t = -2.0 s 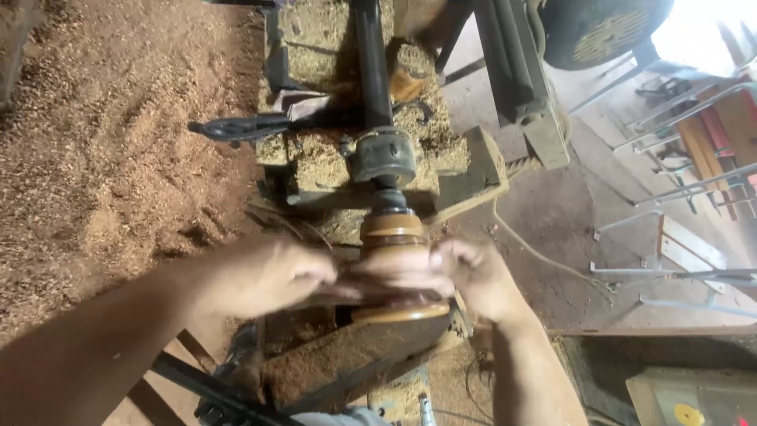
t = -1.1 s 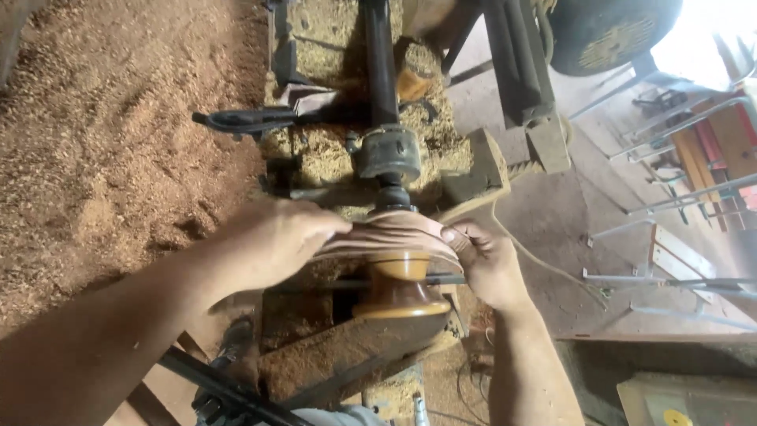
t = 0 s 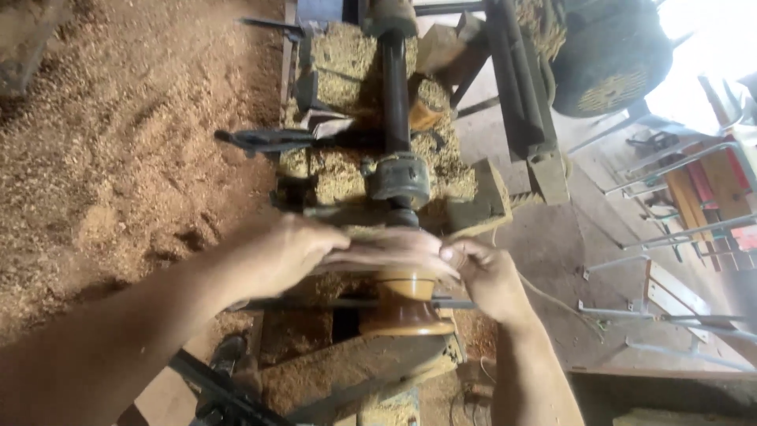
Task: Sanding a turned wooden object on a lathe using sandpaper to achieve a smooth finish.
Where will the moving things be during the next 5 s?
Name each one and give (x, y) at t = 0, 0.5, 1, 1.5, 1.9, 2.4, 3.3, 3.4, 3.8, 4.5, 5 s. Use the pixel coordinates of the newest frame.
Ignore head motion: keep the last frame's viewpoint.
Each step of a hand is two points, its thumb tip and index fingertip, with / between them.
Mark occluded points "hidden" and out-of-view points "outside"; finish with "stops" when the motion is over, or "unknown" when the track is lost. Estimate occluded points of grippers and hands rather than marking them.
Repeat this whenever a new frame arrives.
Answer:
pinkish-tan sanding cloth: (390, 253) (395, 280) (389, 274) (388, 269) (394, 291) (403, 319) (420, 315) (419, 316) (421, 347) (408, 327) (405, 351)
left hand: (320, 247)/(342, 250) (314, 283)/(331, 283) (317, 274)/(333, 272) (319, 267)/(332, 262) (327, 279)/(347, 277) (325, 323)/(342, 317) (337, 323)/(357, 315) (346, 329)/(359, 322) (354, 316)/(361, 315) (340, 289)/(344, 289) (337, 338)/(341, 332)
right hand: (442, 254)/(435, 262) (450, 265)/(439, 275) (443, 262)/(442, 282) (445, 261)/(447, 286) (441, 285)/(441, 300) (465, 328)/(461, 344) (471, 331)/(469, 340) (468, 337)/(465, 348) (477, 337)/(471, 341) (461, 317)/(457, 331) (467, 343)/(460, 364)

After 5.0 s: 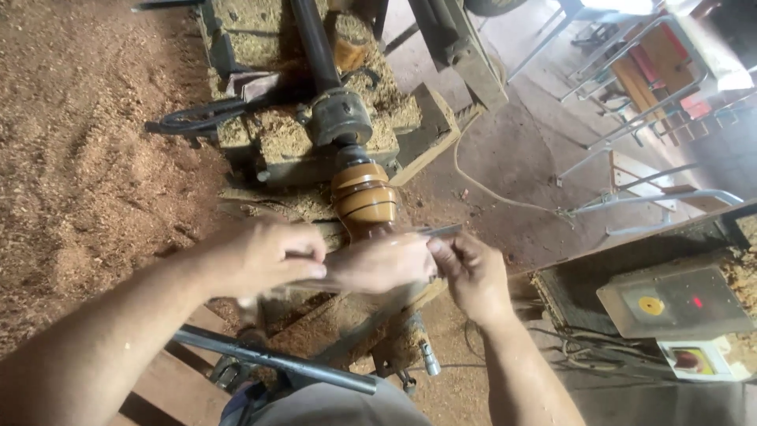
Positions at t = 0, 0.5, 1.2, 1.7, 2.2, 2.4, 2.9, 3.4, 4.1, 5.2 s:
pinkish-tan sanding cloth: (376, 264) (365, 232) (358, 210) (358, 213) (353, 188) (361, 234) (388, 230) (393, 240) (412, 243) (426, 239)
left hand: (311, 270)/(315, 266) (302, 247)/(306, 246) (303, 210)/(313, 206) (302, 209)/(315, 205) (294, 198)/(304, 194) (294, 254)/(310, 249) (347, 255)/(352, 241) (353, 256)/(348, 249) (360, 256)/(397, 247) (367, 285)/(378, 276)
right hand: (428, 241)/(428, 262) (417, 217)/(416, 230) (397, 209)/(397, 218) (397, 209)/(398, 216) (396, 190)/(397, 197) (396, 214)/(396, 229) (440, 246)/(439, 258) (426, 246)/(427, 223) (450, 243)/(446, 227) (430, 247)/(434, 246)

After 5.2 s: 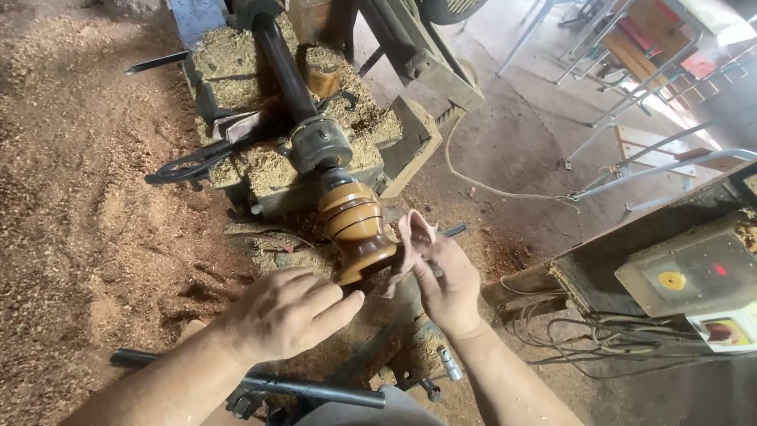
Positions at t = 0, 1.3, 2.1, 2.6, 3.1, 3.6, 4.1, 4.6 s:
pinkish-tan sanding cloth: (405, 248) (397, 256) (399, 269) (413, 288) (399, 306) (370, 306) (370, 315) (372, 326)
left hand: (351, 301)/(359, 291) (342, 296)/(354, 291) (344, 298)/(358, 298) (438, 348)/(406, 299) (410, 333)/(406, 336) (383, 345)/(370, 339) (377, 348)/(368, 330) (375, 357)/(363, 361)
right hand: (412, 255)/(416, 253) (409, 255)/(416, 254) (416, 252)/(416, 252) (435, 273)/(428, 282) (429, 265)/(420, 272) (370, 313)/(363, 285) (360, 325)/(360, 280) (347, 318)/(356, 285)

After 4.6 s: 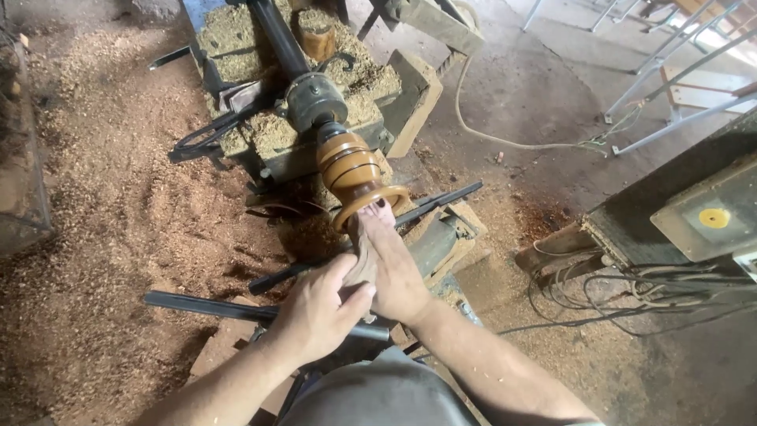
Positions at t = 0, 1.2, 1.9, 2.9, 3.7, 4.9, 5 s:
left hand: (369, 288)/(359, 292) (376, 303)/(368, 286) (374, 300)/(366, 273) stops
right hand: (339, 251)/(341, 217) (340, 275)/(353, 224) (358, 259)/(363, 220) (357, 240)/(354, 230) (361, 247)/(357, 227) (342, 241)/(336, 228) (342, 261)/(358, 214)

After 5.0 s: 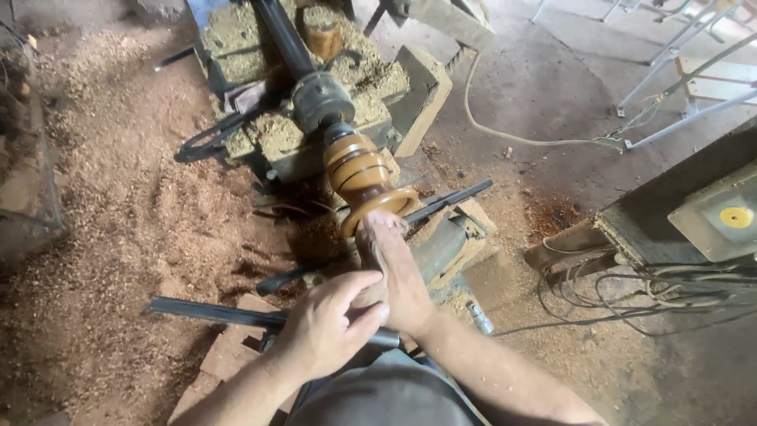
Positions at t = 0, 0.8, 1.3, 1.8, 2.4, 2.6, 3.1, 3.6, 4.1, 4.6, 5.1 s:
pinkish-tan sanding cloth: (369, 258) (380, 260) (377, 260) (382, 263) (379, 266) (380, 269) (374, 262) (373, 261) (375, 267) (371, 269) (325, 266)
left hand: (382, 309)/(378, 282) (387, 313)/(379, 276) (387, 311)/(382, 276) (389, 314)/(383, 282) (391, 313)/(388, 285) (387, 312)/(384, 280) (385, 312)/(383, 279) (385, 312)/(383, 284) (379, 305)/(373, 277) (373, 301)/(369, 275) (300, 264)/(300, 245)
right hand: (350, 267)/(367, 219) (355, 258)/(388, 210) (351, 263)/(375, 218) (368, 267)/(379, 228) (364, 266)/(363, 238) (374, 254)/(370, 236) (357, 266)/(363, 223) (347, 277)/(357, 238) (363, 256)/(369, 233) (360, 249)/(356, 242) (353, 254)/(349, 233)

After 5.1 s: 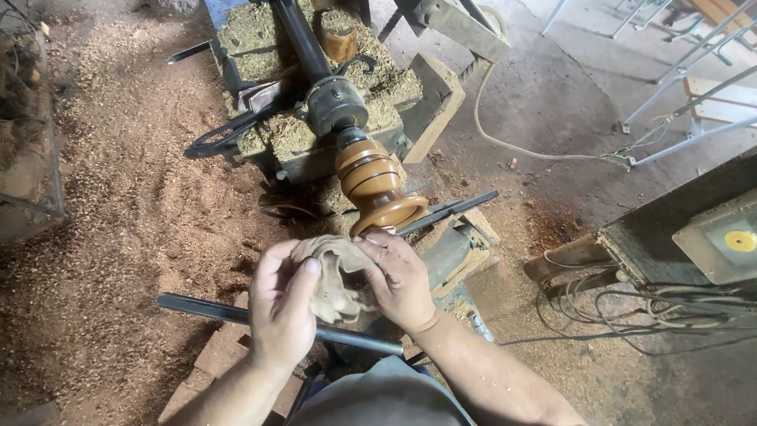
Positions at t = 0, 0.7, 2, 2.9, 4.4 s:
pinkish-tan sanding cloth: (334, 272) (377, 255) (347, 256) (400, 251) (392, 305)
left hand: (310, 269)/(310, 250) (362, 267)/(351, 266) (325, 234)/(328, 235) (375, 276)/(372, 270) (378, 345)/(375, 331)
right hand: (361, 261)/(359, 240) (412, 255)/(411, 249) (358, 244)/(364, 247) (433, 241)/(434, 249) (404, 289)/(388, 287)

